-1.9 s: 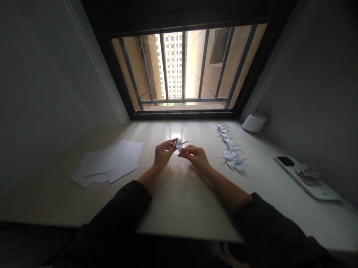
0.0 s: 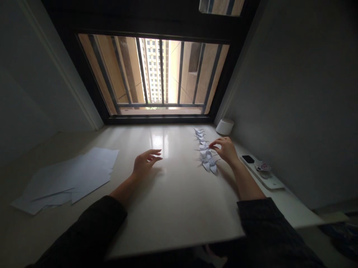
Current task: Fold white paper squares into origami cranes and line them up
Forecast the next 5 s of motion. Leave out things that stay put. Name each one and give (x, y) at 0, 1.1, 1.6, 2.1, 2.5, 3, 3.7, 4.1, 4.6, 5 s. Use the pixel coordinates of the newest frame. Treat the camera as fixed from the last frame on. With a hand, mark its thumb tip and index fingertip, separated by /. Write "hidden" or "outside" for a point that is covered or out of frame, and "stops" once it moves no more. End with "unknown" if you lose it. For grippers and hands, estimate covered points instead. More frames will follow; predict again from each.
white paper square: hidden hidden hidden hidden (80, 175) (82, 174) (82, 169) (150, 144) (172, 147) (167, 153)
left hand: (161, 158)/(161, 151) (160, 155)/(160, 152) (123, 157)/(117, 149) (103, 176)/(85, 169) (96, 177)/(85, 167) (97, 178)/(98, 167) (96, 166)/(92, 155) (157, 153)/(163, 141) (163, 156)/(155, 142) (154, 151)/(155, 155)
right hand: (210, 146)/(210, 146) (213, 135)/(209, 135) (163, 171)/(163, 170) (163, 174)/(162, 172) (163, 174)/(162, 172) (162, 174)/(162, 171) (162, 174)/(163, 172) (177, 148)/(169, 151) (181, 147)/(179, 148) (175, 151)/(174, 151)

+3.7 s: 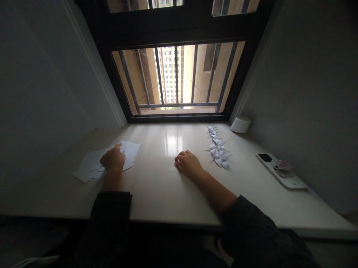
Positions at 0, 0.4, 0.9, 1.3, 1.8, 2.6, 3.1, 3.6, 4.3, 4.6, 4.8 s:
white paper square: (114, 155) (166, 136) (184, 140) (180, 146) (178, 143) (178, 139) (175, 142) (173, 143) (175, 145) stops
left hand: (123, 153)/(121, 144) (171, 144)/(176, 134) (176, 147)/(169, 135) (169, 143)/(170, 147) (165, 140)/(167, 144) (169, 143)/(167, 145) (169, 143)/(167, 138) (168, 142)/(166, 141) (171, 143)/(169, 141) (172, 144)/(170, 140) (174, 146)/(171, 140)
right hand: (175, 164)/(176, 163) (189, 141)/(182, 144) (192, 141)/(191, 142) (187, 144)/(186, 145) (190, 142)/(190, 146) (187, 143)/(188, 146) (183, 146)/(186, 148) (182, 146)/(185, 150) (181, 146)/(182, 141) stops

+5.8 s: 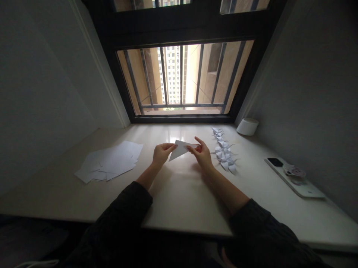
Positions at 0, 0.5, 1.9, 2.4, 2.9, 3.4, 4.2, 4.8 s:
white paper square: (181, 149) (178, 144) (177, 145) (180, 143) (179, 143) (181, 143) (179, 146) (179, 141)
left hand: (177, 146)/(177, 145) (174, 143)/(174, 144) (173, 143)/(173, 145) (179, 145)/(180, 146) (181, 149)/(181, 150) (180, 149)/(180, 152) (176, 150)/(172, 152) (177, 147)/(178, 148)
right hand: (188, 147)/(193, 139) (178, 144)/(177, 147) (180, 148)/(180, 151) (182, 147)/(184, 152) (186, 143)/(186, 146) (196, 138)/(196, 142) (179, 152)/(182, 146) (181, 148)/(179, 151)

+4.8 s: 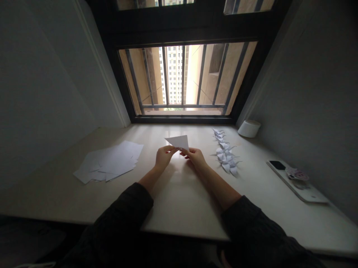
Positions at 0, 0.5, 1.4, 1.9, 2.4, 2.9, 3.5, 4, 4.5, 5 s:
white paper square: (180, 142) (179, 144) (179, 143) (177, 147) (178, 153) (172, 145) stops
left hand: (178, 148)/(179, 149) (170, 141)/(169, 141) (172, 142)/(168, 133) (176, 145)/(176, 141) (175, 144)/(174, 147) unknown
right hand: (182, 149)/(180, 152) (179, 151)/(178, 153) (183, 148)/(181, 153) (182, 149)/(182, 159) (183, 149)/(182, 141) (186, 144)/(181, 148) (182, 149)/(182, 150) (183, 147)/(182, 150) (181, 150)/(181, 148) (185, 147)/(185, 146)

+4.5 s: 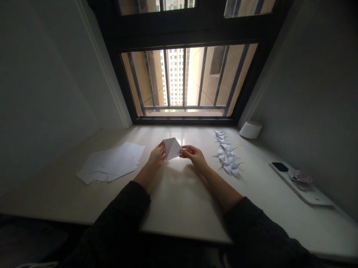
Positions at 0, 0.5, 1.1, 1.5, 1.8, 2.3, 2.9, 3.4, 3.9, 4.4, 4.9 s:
white paper square: (172, 148) (173, 146) (173, 147) (178, 142) (180, 140) (181, 140) (178, 142) (180, 146) (178, 149) (179, 150) (180, 146)
left hand: (166, 142)/(167, 142) (164, 139)/(164, 141) (165, 140)/(167, 141) (165, 139)/(165, 142) (169, 140)/(168, 143) (172, 142)/(169, 145) (174, 144)/(172, 140) (179, 148)/(177, 141) (177, 146)/(175, 141) stops
right hand: (182, 151)/(182, 149) (186, 148)/(186, 147) (182, 151)/(181, 151) (191, 144)/(189, 146) (192, 143)/(191, 146) (193, 142)/(194, 147) (187, 146)/(190, 145) (186, 147)/(186, 143) (184, 149)/(184, 144) (186, 148)/(185, 145) (183, 149)/(184, 147)

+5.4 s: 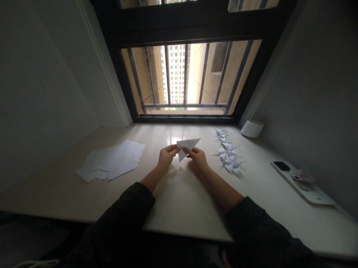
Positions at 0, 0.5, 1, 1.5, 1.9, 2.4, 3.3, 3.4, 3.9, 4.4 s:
left hand: (181, 148)/(181, 146) (179, 144)/(179, 146) (176, 144)/(177, 145) (184, 149)/(183, 153) (185, 151)/(184, 155) (176, 146)/(175, 151) (177, 148)/(174, 149) (177, 147)/(173, 142) (180, 146)/(180, 147) (170, 140)/(169, 140)
right hand: (184, 148)/(184, 148) (182, 149)/(185, 154) (182, 151)/(184, 155) (186, 147)/(186, 152) (195, 140)/(195, 145) (193, 142)/(192, 148) (184, 152)/(186, 154) (186, 149)/(187, 153) (183, 149)/(182, 154) (181, 151)/(180, 155)

